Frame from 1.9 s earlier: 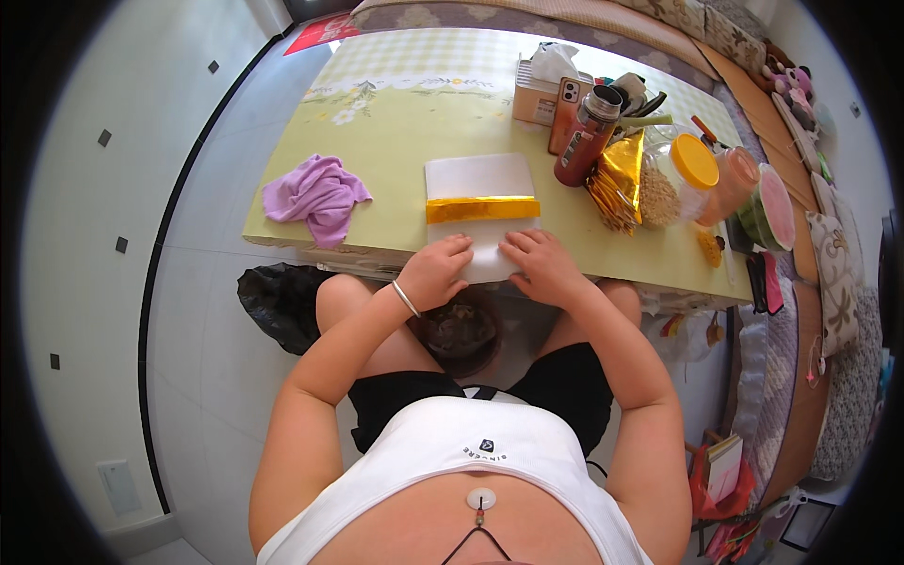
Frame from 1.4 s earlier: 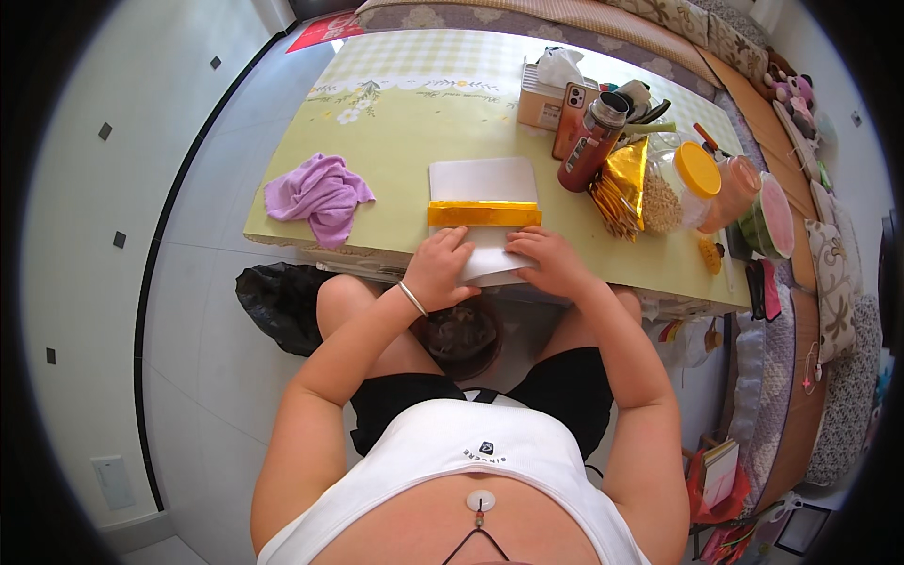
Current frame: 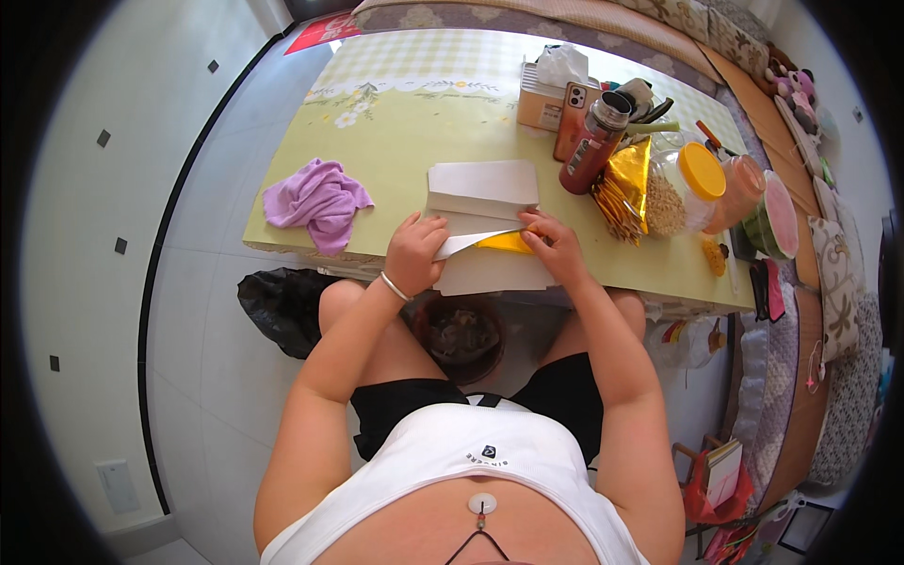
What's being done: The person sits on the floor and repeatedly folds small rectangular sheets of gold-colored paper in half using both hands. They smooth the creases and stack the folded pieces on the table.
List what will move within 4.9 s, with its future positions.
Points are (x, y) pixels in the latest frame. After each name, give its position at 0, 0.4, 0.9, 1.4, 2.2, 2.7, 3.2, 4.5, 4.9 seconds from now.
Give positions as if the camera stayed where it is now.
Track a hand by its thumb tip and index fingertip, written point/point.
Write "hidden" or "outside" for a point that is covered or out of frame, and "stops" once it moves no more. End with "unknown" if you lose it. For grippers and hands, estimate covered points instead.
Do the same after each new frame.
gold foil paper sheet with white back: (483, 236) (476, 241) (482, 242) (480, 235) (484, 227) (487, 227) (487, 226) (471, 215) (473, 215)
left hand: (439, 248)/(447, 232) (425, 270)/(429, 251) (421, 260)/(433, 246) (443, 266)/(445, 240) (487, 271)/(480, 228) (488, 273)/(477, 223) (491, 281)/(491, 230) (489, 250)/(483, 248) (486, 238)/(473, 246)
right hand: (522, 236)/(524, 232) (527, 258)/(529, 256) (532, 269)/(525, 258) (529, 237)/(530, 234) (519, 225)/(529, 229) (530, 217)/(537, 221) (512, 227)/(527, 205) (510, 247)/(515, 245) (509, 240)/(518, 237)

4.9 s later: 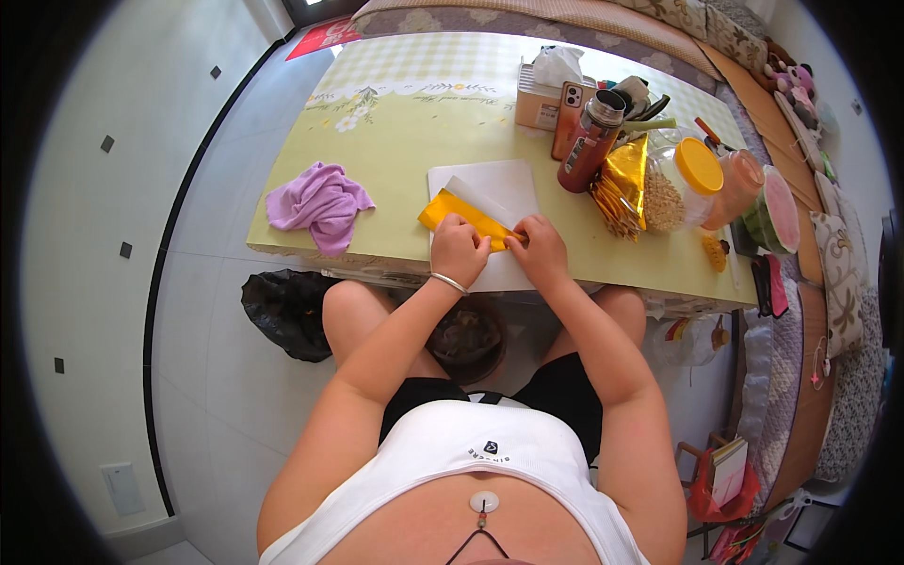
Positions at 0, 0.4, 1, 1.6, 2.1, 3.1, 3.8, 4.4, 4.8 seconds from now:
gold foil paper sheet with white back: (473, 216) (470, 213) (468, 235) (472, 242) (471, 244) (484, 244) (483, 249) (480, 208) (488, 213)
left hand: (486, 238)/(473, 246) (486, 238)/(475, 243) (423, 253)/(442, 235) (448, 254)/(449, 245) (446, 246)/(443, 227) (459, 244)/(460, 217) (446, 262)/(446, 240) (433, 222)/(432, 220) (435, 221)/(434, 217)
right hand: (509, 239)/(518, 236) (488, 260)/(496, 220) (493, 297)/(480, 260) (469, 263)/(478, 258) (472, 261)/(477, 247) (513, 222)/(498, 193) (518, 261)/(515, 225) (525, 215)/(527, 214) (539, 222)/(535, 220)

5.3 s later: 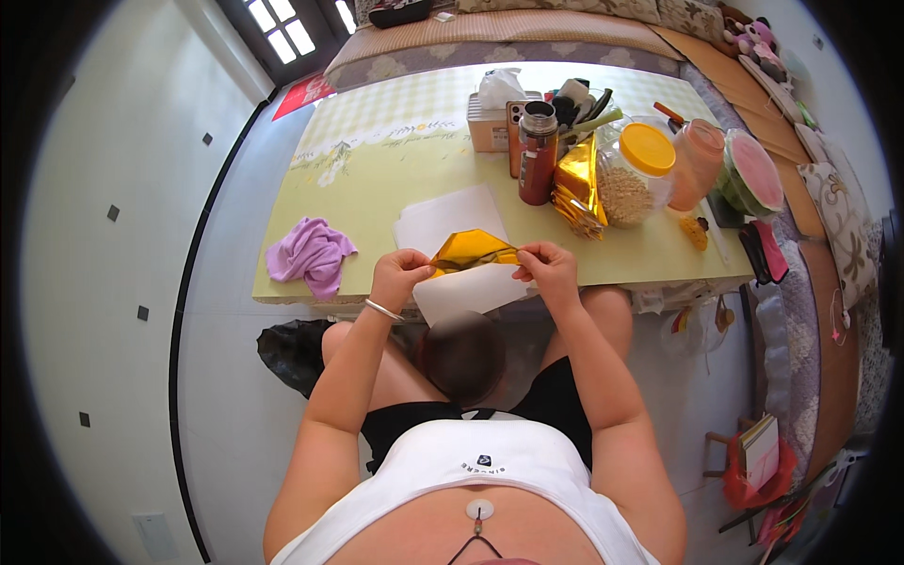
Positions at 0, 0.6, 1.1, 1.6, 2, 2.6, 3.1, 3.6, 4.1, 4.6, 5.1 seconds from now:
gold foil paper sheet with white back: (473, 251) (580, 173) (581, 161) stops
gold foil paper sheet with white back: (462, 280) (462, 280) (481, 266) (453, 255) (450, 262) (448, 243) (451, 249) stops
left hand: (433, 265)/(430, 263) (568, 201)/(567, 206) (508, 214)/(503, 226) (435, 279)/(433, 258) (439, 277)/(439, 256) (428, 258)/(423, 258) (422, 266)/(414, 275) (432, 270)/(446, 249) (441, 297)/(429, 257) (427, 254)/(419, 231) (419, 249)/(418, 245)
right hand: (522, 251)/(518, 248) (560, 255)/(551, 258) (524, 278)/(523, 260) (514, 300)/(507, 281) (514, 261)/(515, 255) (502, 259)/(511, 259) (504, 255)/(522, 263) (503, 256)/(519, 251) (491, 293)/(503, 251) (504, 249)/(522, 227) (506, 235)/(504, 230)

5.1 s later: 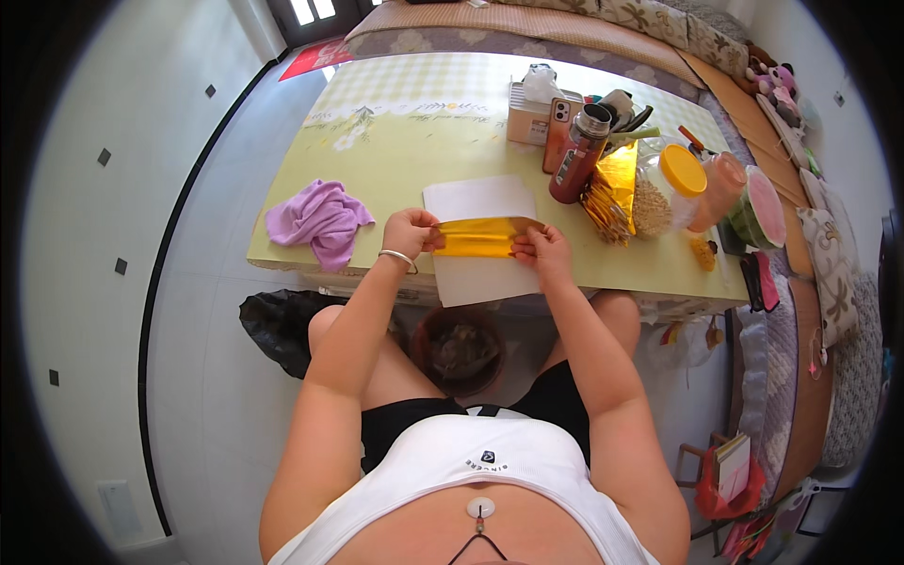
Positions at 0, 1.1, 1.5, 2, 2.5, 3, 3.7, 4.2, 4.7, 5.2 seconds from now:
gold foil paper sheet with white back: (480, 237) (485, 262) (484, 266) (491, 271) (487, 274) (493, 272) (494, 267) (485, 257) (489, 250) (495, 249)
left hand: (438, 230)/(437, 225) (443, 261)/(431, 262) (444, 262)/(431, 260) (460, 267)/(485, 252) (442, 279)/(471, 257) (480, 278)/(480, 260) (469, 250)/(480, 245) (468, 278)/(466, 272) (457, 246)/(446, 247) (500, 294)/(489, 249)
right hand: (529, 228)/(526, 222) (528, 252)/(536, 260) (529, 259)/(536, 267) (528, 270)/(536, 271) (499, 302)/(504, 264) (531, 276)/(530, 263) (532, 278)/(523, 270) (507, 276)/(508, 269) (522, 239)/(536, 243) (524, 241)/(534, 242)

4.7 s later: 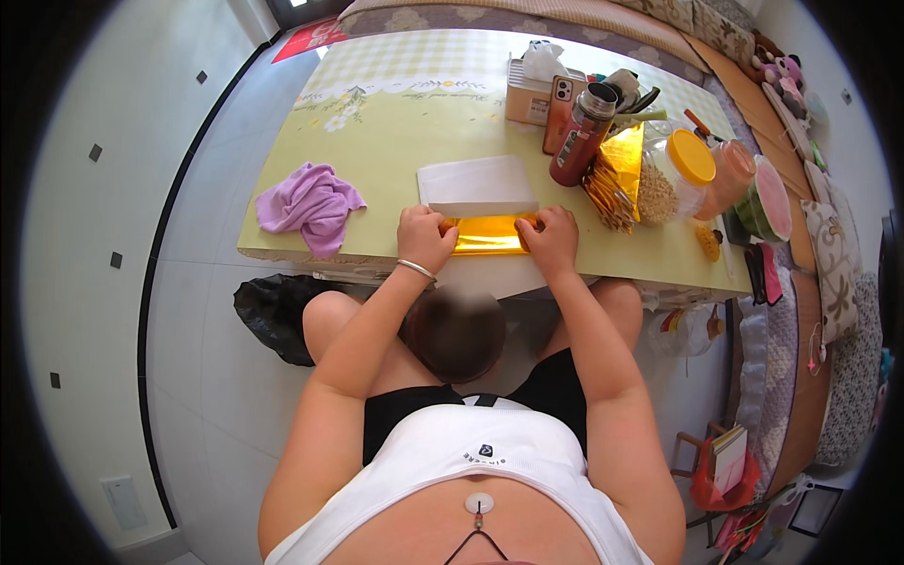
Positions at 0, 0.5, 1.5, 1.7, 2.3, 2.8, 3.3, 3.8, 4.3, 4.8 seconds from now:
gold foil paper sheet with white back: (486, 233) (493, 233) (489, 236) (488, 234) (468, 227) (469, 225) (466, 232) stops
left hand: (453, 229)/(442, 230) (498, 279)/(486, 232) (479, 293)/(479, 236) (456, 275)/(457, 222) (485, 246)/(475, 252) (477, 240)/(469, 248) (439, 261)/(439, 246) (445, 266)/(447, 261) (441, 240)/(426, 243) (444, 238)/(428, 244)
right hand: (521, 223)/(535, 226) (523, 224)/(533, 225) (499, 274)/(509, 233) (530, 262)/(529, 236) (503, 243)/(511, 237) (489, 270)/(485, 237) (479, 297)/(465, 249) (490, 267)/(492, 256) (472, 258)/(483, 259) (474, 254)/(468, 237)

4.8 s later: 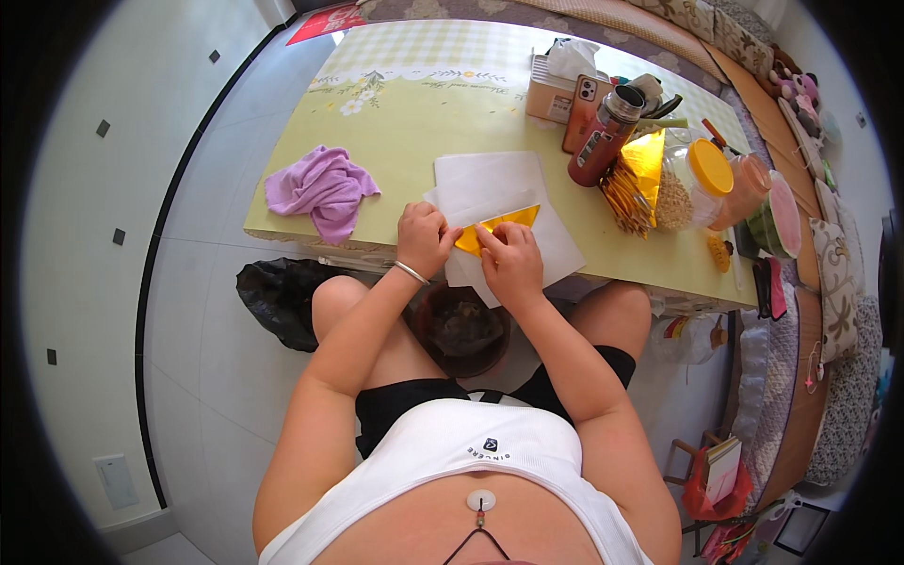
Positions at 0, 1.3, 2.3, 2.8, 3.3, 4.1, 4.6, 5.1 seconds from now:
gold foil paper sheet with white back: (487, 229) (501, 246) (488, 191) (507, 202) (591, 174) (647, 160) stops
gold foil paper sheet with white back: hidden hidden (503, 243) (503, 243) (503, 243) (498, 239) (496, 224) (493, 215)
left hand: (459, 230)/(442, 235) (486, 240)/(486, 232) (441, 208)/(438, 209) (454, 212)/(454, 203) (530, 203)/(526, 200) (578, 177)/(565, 185) (463, 297)/(476, 241) (445, 251)/(459, 243)
right hand: (488, 249)/(484, 231) (510, 227)/(502, 200) (533, 199)/(535, 195) (552, 213)/(547, 210) (607, 231)/(589, 225) (545, 267)/(546, 242) (538, 280)/(525, 258) (538, 291)/(528, 250)

